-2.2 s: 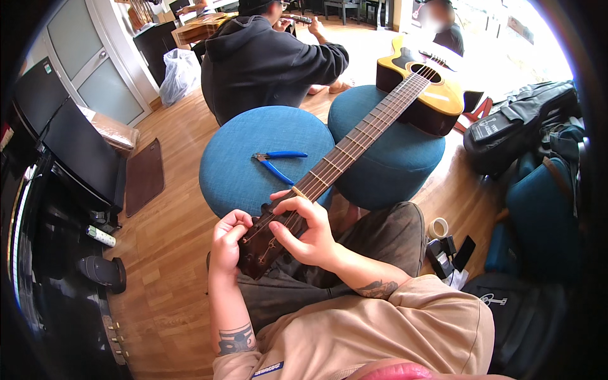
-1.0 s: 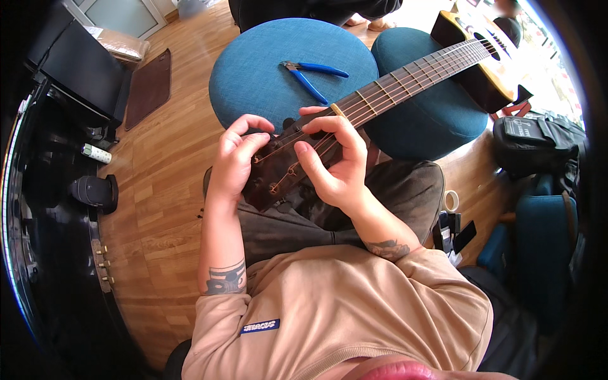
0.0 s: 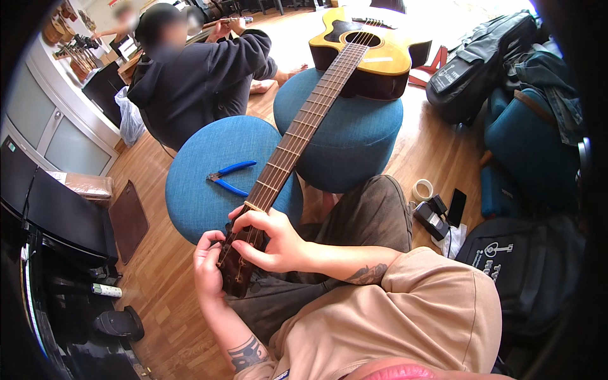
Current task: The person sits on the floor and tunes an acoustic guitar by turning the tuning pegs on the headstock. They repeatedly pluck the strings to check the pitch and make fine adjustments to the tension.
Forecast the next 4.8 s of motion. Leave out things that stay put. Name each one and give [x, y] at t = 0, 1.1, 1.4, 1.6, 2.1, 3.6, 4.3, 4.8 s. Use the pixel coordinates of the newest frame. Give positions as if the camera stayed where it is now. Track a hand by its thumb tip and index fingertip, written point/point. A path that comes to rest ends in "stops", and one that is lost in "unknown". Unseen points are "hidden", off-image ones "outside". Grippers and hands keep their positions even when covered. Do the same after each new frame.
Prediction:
acoustic guitar: [325, 93] [320, 100] [322, 98] [325, 90] [324, 94] [290, 151] [320, 96] [326, 91]

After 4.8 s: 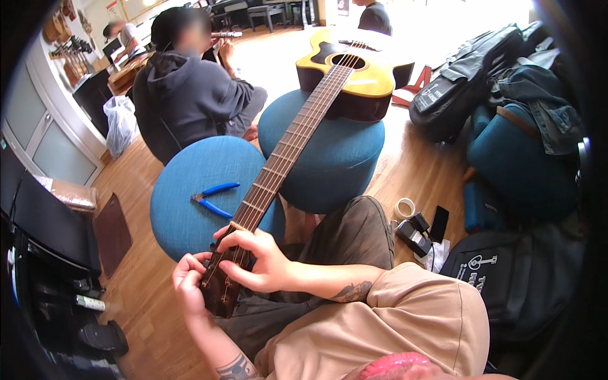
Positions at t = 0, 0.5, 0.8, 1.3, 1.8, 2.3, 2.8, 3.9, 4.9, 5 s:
acoustic guitar: [310, 113] [312, 110] [310, 111] [309, 113] [310, 112] [312, 109] [304, 125] [306, 122] [299, 129] [300, 128]
left hand: [199, 265]/[201, 266] [201, 262]/[205, 258] [199, 265]/[202, 257] [202, 265]/[205, 261] [204, 264]/[207, 259] [202, 261]/[205, 260] [207, 258]/[214, 258] [206, 259]/[212, 255] [201, 255]/[213, 261] [210, 257]/[218, 258]

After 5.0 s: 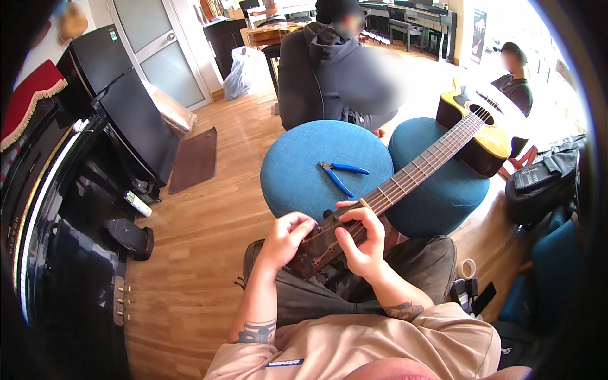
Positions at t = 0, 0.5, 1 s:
left hand: [309, 222]/[313, 226] [294, 224]/[307, 222] [297, 223]/[304, 223]

